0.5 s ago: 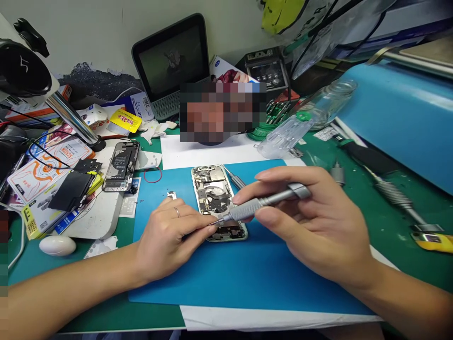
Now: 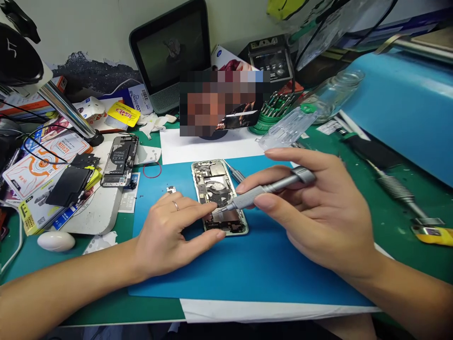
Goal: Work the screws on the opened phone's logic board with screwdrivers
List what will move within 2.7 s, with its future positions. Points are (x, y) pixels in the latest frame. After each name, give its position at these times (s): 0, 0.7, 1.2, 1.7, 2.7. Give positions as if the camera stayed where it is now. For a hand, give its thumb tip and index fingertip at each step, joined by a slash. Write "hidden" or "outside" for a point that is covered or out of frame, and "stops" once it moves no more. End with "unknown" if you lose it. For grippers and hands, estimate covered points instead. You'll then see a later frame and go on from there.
silver precision screwdriver: (265, 191) (248, 223) (239, 225) (226, 230) (228, 229)
left hand: (222, 232)/(219, 209) (210, 220)/(211, 219) (211, 221)/(209, 227) stops
right hand: (256, 195)/(264, 157) (236, 231)/(232, 209) (229, 229)/(219, 221) (234, 232)/(214, 239) (236, 236)/(217, 235)

